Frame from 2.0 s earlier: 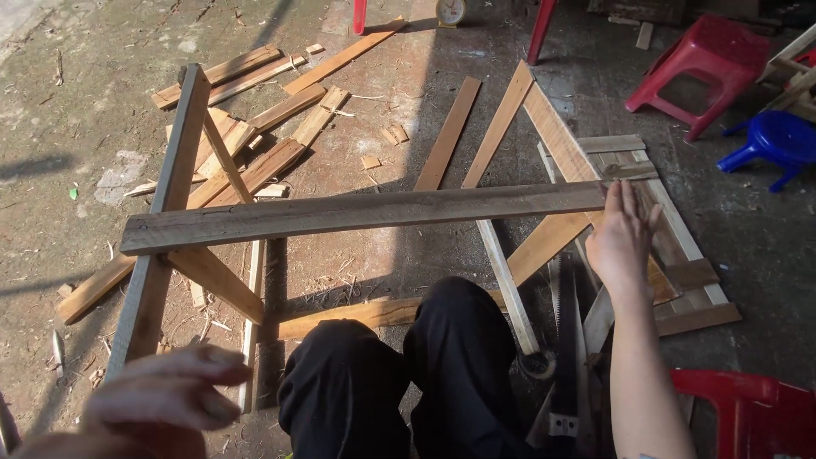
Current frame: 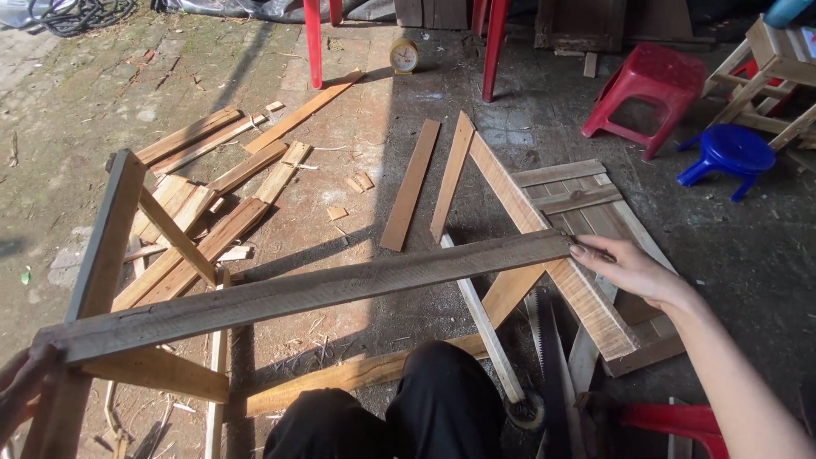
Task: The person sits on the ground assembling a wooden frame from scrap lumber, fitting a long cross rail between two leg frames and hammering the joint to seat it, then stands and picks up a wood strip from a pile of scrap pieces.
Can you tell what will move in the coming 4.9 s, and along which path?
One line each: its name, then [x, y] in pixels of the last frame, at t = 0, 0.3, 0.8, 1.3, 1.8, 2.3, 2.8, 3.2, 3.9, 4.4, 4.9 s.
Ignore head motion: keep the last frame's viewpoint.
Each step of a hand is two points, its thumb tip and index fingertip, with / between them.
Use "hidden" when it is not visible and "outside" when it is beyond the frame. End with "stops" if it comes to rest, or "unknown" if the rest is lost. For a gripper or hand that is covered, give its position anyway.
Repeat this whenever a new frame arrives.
long grey wooden cross rail: [312, 289] [348, 272] [357, 267] [342, 267] [313, 250] [295, 238] [319, 244] [327, 242] [326, 245] [315, 251] [309, 253]
wooden leg frame with thick top bar: [140, 325] [123, 341] [134, 337] [134, 324] [121, 314] [109, 300] [122, 310] [121, 311] [123, 320] [121, 319] [112, 327]
wooden leg frame with flat top board: [516, 261] [498, 257] [501, 250] [500, 253] [490, 231] stops
left hand: [47, 355]/[68, 348] [39, 355]/[74, 335] [45, 340]/[91, 341] [48, 328]/[96, 340] [32, 305]/[72, 314] [24, 285]/[50, 302] [37, 296]/[75, 312] [33, 301]/[83, 316] [32, 311]/[82, 323] [25, 316]/[54, 321] [22, 320]/[59, 332]
right hand: [577, 257]/[576, 243] [565, 239]/[558, 229] [562, 232]/[564, 223] [546, 229]/[532, 227] [534, 211]/[523, 213] [526, 203]/[513, 202] [534, 201]/[521, 211] stops

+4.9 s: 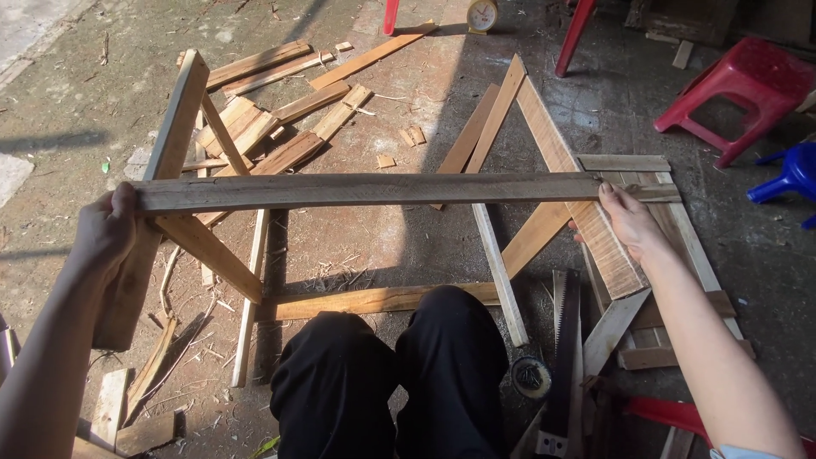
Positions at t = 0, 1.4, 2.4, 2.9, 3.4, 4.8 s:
long grey wooden cross rail: [370, 189] [384, 168] stops
wooden leg frame with thick top bar: [185, 219] [230, 236] stops
small metal nail: hidden hidden hidden [541, 344] [574, 353] [451, 173]
right hand: [606, 187]/[589, 191] [537, 352]/[532, 349] [528, 350]/[532, 351] [543, 343]/[544, 343] [588, 356]/[584, 350] [570, 402]/[564, 395]

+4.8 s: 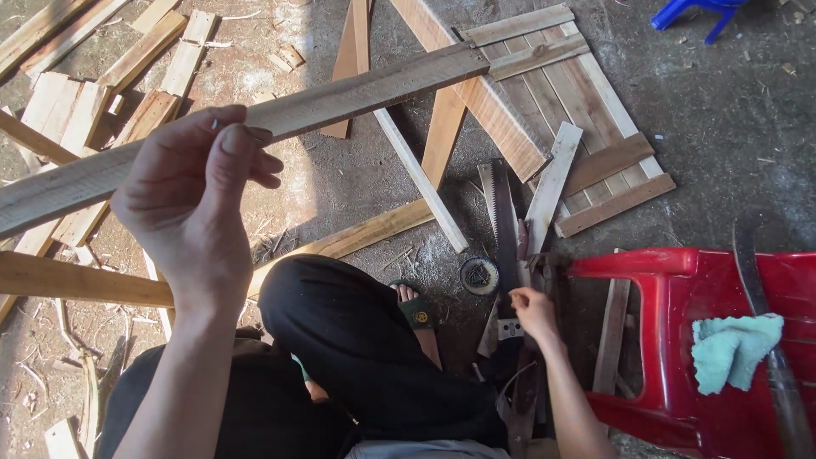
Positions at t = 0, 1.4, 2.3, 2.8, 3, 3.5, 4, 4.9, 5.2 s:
long grey wooden cross rail: [278, 119] [278, 119] [212, 168] [219, 171] [217, 172] [204, 179] [200, 184] [198, 187] [205, 184]
claw hammer with wooden handle: [541, 351] [615, 285] [639, 133] [640, 137] [640, 134] [622, 108] [610, 129] [628, 144] [621, 153]
small metal nail: [217, 124] [435, 105] hidden hidden hidden hidden hidden hidden hidden
left hand: [245, 140]/[233, 117] [438, 122]/[444, 101] [481, 103]/[480, 98] [483, 100]/[479, 97] [484, 101]/[480, 99] [486, 108]/[478, 104] [488, 109]/[479, 107] [469, 127]/[480, 98] [471, 128]/[482, 101]
right hand: [517, 300]/[512, 295] [601, 256]/[601, 261] [581, 134]/[582, 130] [585, 122]/[581, 122] [578, 118]/[580, 77] [558, 101]/[556, 33] [544, 118]/[536, 55] [556, 110]/[556, 44] [547, 116]/[541, 56]

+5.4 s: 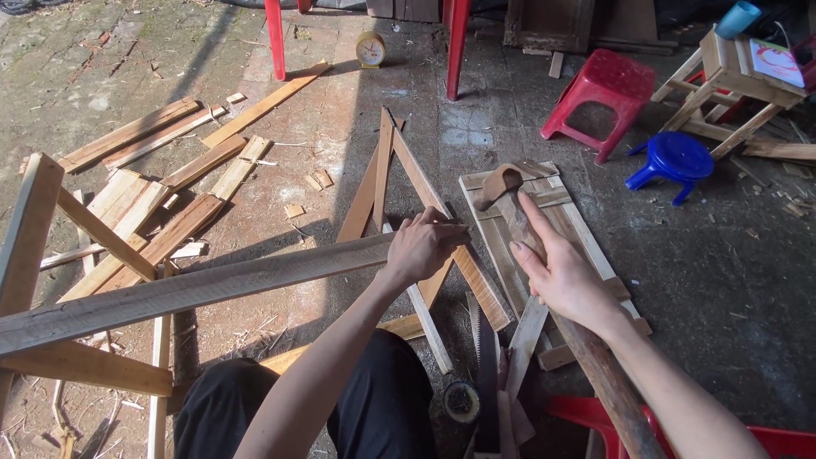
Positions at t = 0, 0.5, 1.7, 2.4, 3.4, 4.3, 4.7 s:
claw hammer with wooden handle: [555, 287] [548, 290] [549, 269] [544, 298] [541, 297] [528, 311] [525, 310]
right hand: [518, 244]/[521, 195] [511, 249]/[511, 207] [510, 255]/[505, 215] [499, 259]/[494, 210] [502, 256]/[501, 211] [493, 266]/[494, 219] [488, 267]/[494, 219]

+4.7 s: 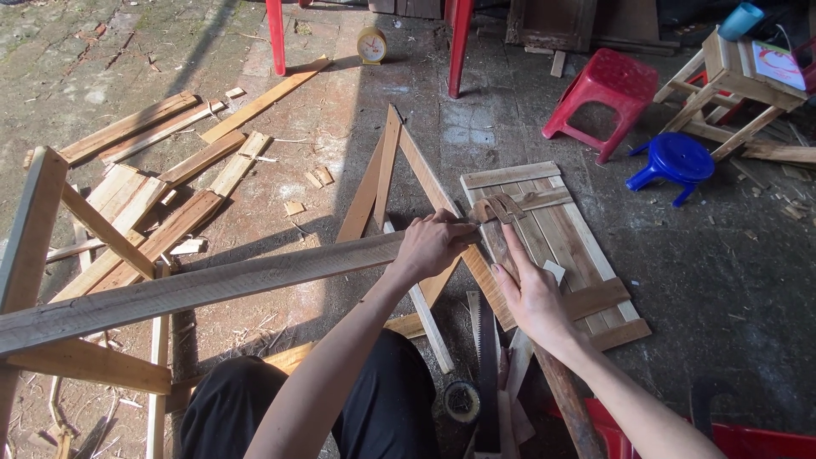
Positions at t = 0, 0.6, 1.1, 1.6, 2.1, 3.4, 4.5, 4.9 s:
claw hammer with wooden handle: [533, 312] [558, 301] [568, 288] [568, 287] [552, 298] [526, 321] stops
left hand: [466, 248]/[475, 229] [464, 247]/[477, 227] [465, 247]/[476, 230] [463, 247]/[473, 227] [457, 252]/[429, 227] stops
right hand: [496, 268]/[502, 220] [518, 255]/[518, 209] [524, 243]/[527, 199] [527, 241]/[530, 196] [510, 244]/[511, 203] [496, 266]/[508, 222] stops

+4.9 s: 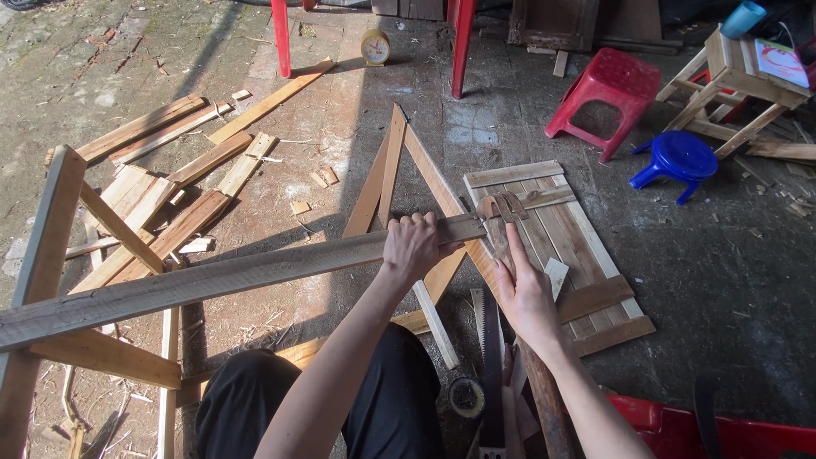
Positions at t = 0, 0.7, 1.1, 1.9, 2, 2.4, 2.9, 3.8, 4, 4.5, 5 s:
claw hammer with wooden handle: [528, 319] [585, 277] [571, 287] [567, 285] [570, 278] [574, 280] [576, 296] [578, 280] [572, 293] [571, 287] [576, 275]
right hand: [497, 267]/[508, 223] [542, 218]/[551, 173] [519, 230]/[517, 194] [515, 228]/[507, 192] [515, 216]/[511, 177] [515, 216]/[511, 179] [527, 241]/[517, 206] [535, 222]/[536, 183] [527, 235]/[525, 201] [525, 230]/[523, 198] [529, 217]/[528, 180]

